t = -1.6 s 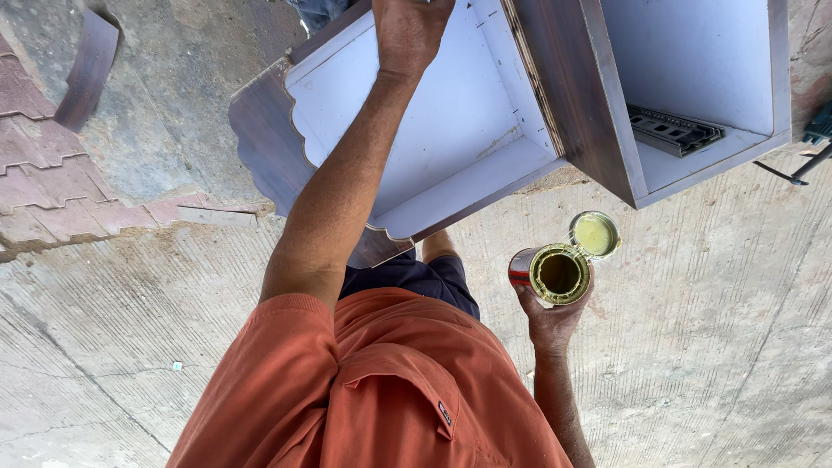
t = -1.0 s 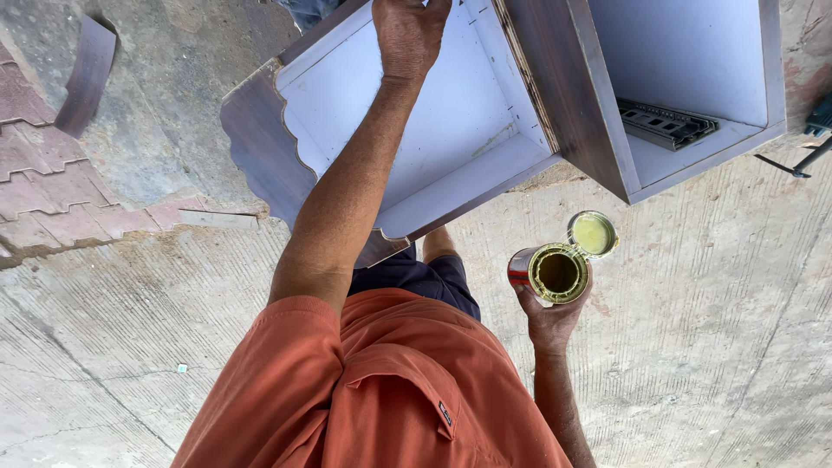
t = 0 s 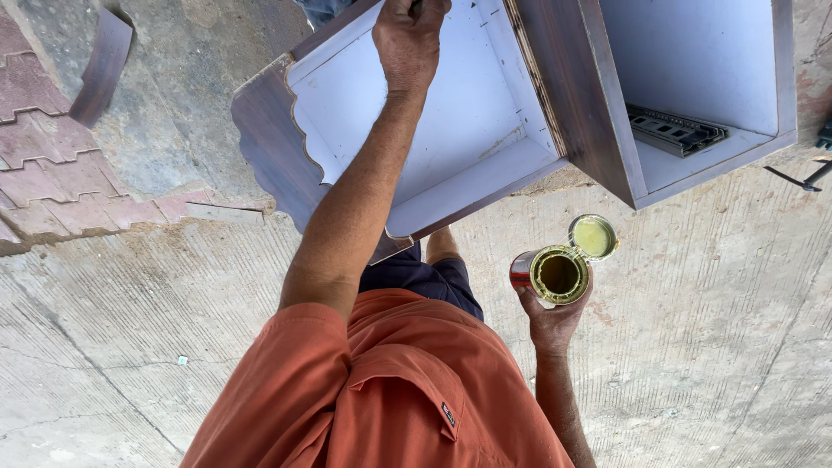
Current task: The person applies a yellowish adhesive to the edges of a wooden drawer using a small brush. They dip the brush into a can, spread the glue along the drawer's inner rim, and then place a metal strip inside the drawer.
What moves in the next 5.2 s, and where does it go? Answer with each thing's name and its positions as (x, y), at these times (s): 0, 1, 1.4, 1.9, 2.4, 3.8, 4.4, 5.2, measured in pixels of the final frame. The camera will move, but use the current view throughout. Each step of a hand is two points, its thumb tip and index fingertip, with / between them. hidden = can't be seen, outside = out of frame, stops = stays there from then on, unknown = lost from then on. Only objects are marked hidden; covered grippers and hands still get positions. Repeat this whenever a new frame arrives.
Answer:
adhesive can with flip lid: (551, 273) (551, 272) (549, 274) (546, 272) (544, 273) (546, 272) (547, 269) (537, 257)
small flat glue applicator: (497, 34) (490, 30) (502, 42) hidden hidden (499, 57) (507, 85) (550, 267)
left hand: outside/(437, 20) (472, 40)/(476, 39) (482, 51)/(483, 57) outside/(446, 20) (462, 7)/(455, 15) (478, 65)/(481, 72) (485, 82)/(488, 86) (534, 260)/(545, 260)
right hand: (518, 288)/(584, 264) (517, 285)/(578, 259) (517, 288)/(577, 261) (514, 287)/(577, 262) (512, 287)/(571, 261) (515, 285)/(572, 260) (515, 283)/(577, 257) (509, 268)/(577, 247)

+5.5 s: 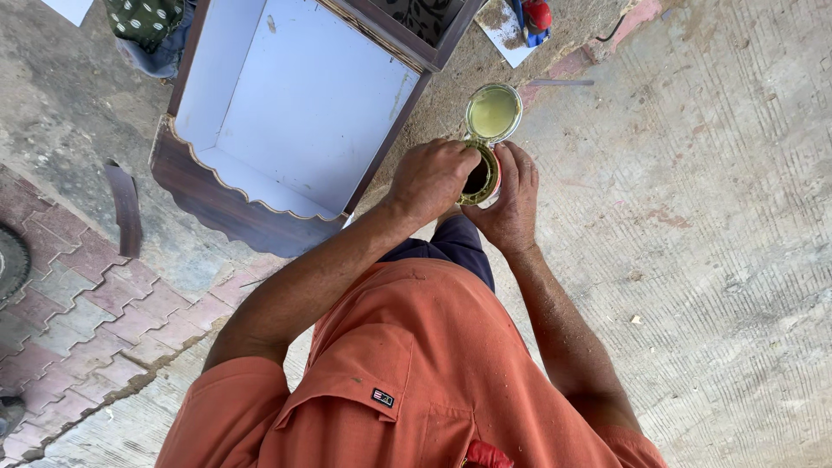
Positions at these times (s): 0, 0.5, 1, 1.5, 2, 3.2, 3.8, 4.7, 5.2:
adhesive can with flip lid: (477, 175) (471, 178) (470, 178) (469, 182) (465, 184) (513, 184) (511, 190) stops
small flat glue applicator: (462, 169) (451, 163) (450, 170) (453, 174) (445, 191) (409, 84) (412, 80) (378, 56) (360, 40)
left hand: (464, 165)/(466, 162) (430, 157)/(427, 147) (443, 168)/(433, 165) (440, 170)/(435, 169) (428, 180)/(429, 179) (404, 99)/(398, 102) (410, 94)/(405, 97) (377, 68)/(373, 73) (357, 58)/(357, 62)
right hand: (464, 199)/(497, 147) (459, 203)/(496, 149) (460, 202)/(492, 151) (460, 203)/(493, 155) (458, 209)/(487, 156) (483, 209)/(538, 159) (483, 213)/(533, 166) (481, 212)/(529, 164) (480, 212)/(525, 163)

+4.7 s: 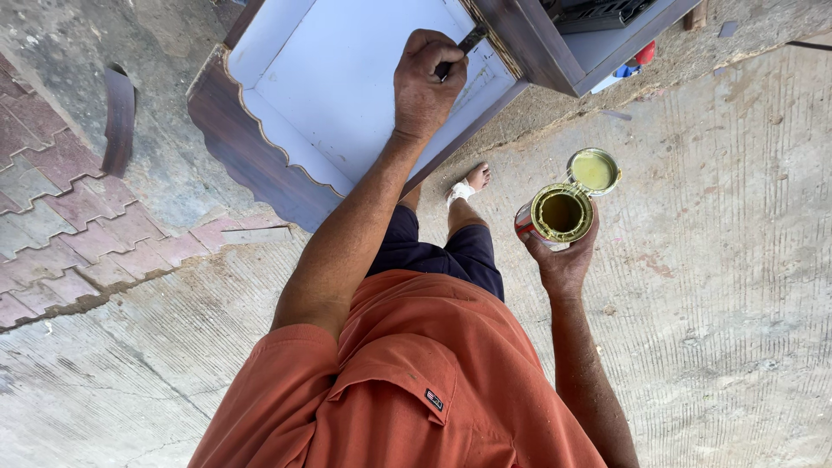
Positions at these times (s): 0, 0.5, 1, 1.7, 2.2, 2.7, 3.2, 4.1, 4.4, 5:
small flat glue applicator: (468, 43) (454, 19) (458, 26) outside (445, 3) (474, 58) (472, 51) (489, 75) (497, 74) (495, 79)
left hand: (462, 54)/(457, 59) (444, 38)/(444, 43) (453, 44)/(451, 48) outside/(412, 4) (431, 14)/(427, 24) (460, 57)/(460, 62) (458, 58)/(460, 61) (478, 81)/(475, 78) (488, 88)/(481, 91) (494, 104)/(487, 98)
right hand: (523, 233)/(583, 196) (521, 232)/(579, 195) (517, 231)/(575, 195) (519, 230)/(576, 195) (518, 229)/(572, 191) (515, 226)/(570, 190) (512, 229)/(568, 193) stops

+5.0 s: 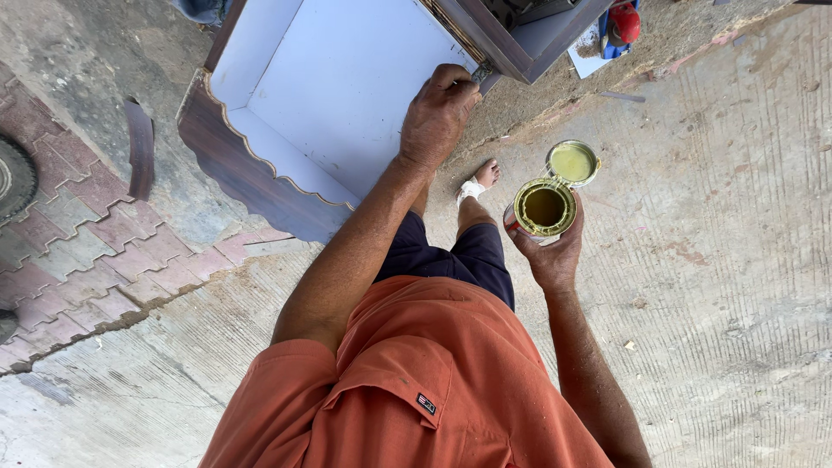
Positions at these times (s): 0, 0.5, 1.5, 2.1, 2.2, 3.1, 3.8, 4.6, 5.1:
left hand: (481, 99)/(473, 95) (471, 92)/(462, 88) (481, 94)/(468, 95) (472, 86)/(465, 94) (474, 83)/(466, 89) unknown

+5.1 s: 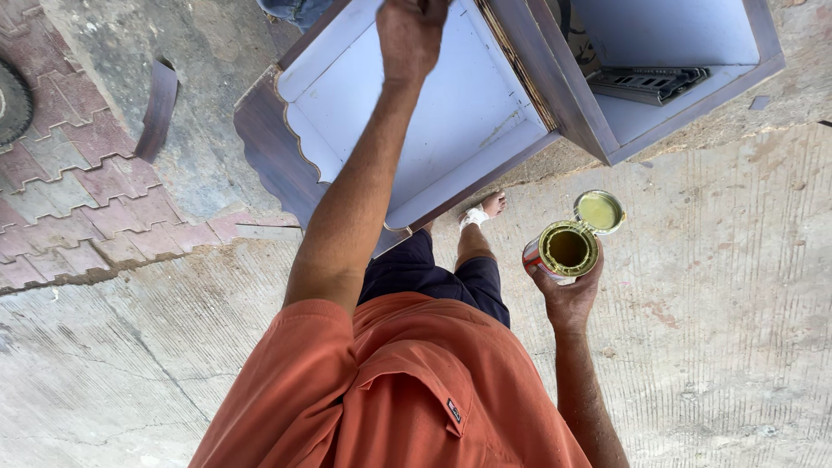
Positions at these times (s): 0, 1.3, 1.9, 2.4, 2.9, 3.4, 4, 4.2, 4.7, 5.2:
adhesive can with flip lid: (562, 252) (566, 253) (595, 274) (680, 331) (726, 355) (734, 351) (767, 310) (807, 290) outside outside
small flat glue applicator: hidden hidden (549, 199) (791, 375) outside outside outside outside outside (800, 157)
right hand: (530, 267)/(588, 235) (535, 268)/(596, 239) (560, 293)/(643, 264) (658, 368)/(724, 320) (699, 394)/(800, 356) (700, 380)/(808, 366) (732, 340)/(828, 323) (774, 321)/outside outside outside

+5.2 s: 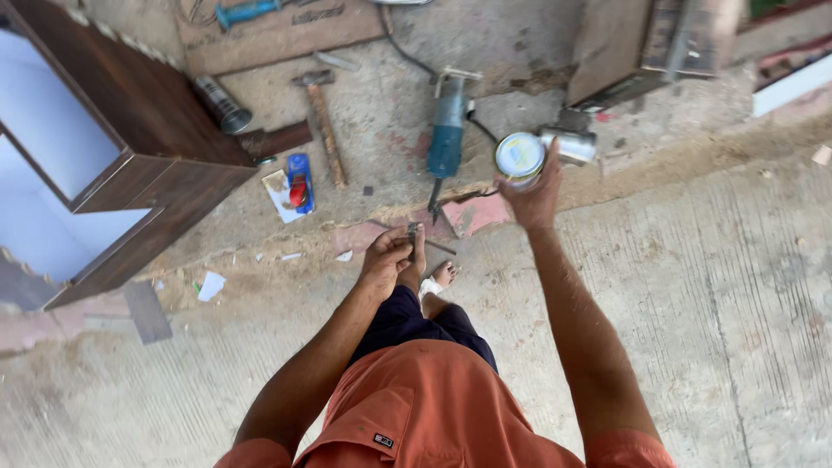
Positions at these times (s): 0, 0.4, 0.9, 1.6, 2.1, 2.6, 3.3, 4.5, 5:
adhesive can with flip lid: (520, 159) (410, 100) (376, 116) stops
small flat glue applicator: (412, 235) (367, 204) (375, 118) (377, 106) (362, 107) stops
long thin dark strip: (680, 39) (680, 39) (680, 39) hidden hidden (267, 241) (105, 213) (99, 188) (99, 188)
left hand: (409, 245)/(408, 230) (368, 211)/(359, 195) (375, 120)/(367, 100) (368, 126)/(357, 115) (378, 237)/(368, 228) (341, 267)/(335, 253) (208, 349)/(207, 344) (226, 314)/(228, 307) (68, 159)/(73, 169)
right hand: (493, 179)/(560, 136) (390, 126)/(439, 53) (380, 152)/(426, 101) (672, 7)/outside (615, 8)/outside (292, 257)/(267, 226) (76, 229)/(85, 193) (251, 311)/(242, 284) (391, 325)/(412, 309)

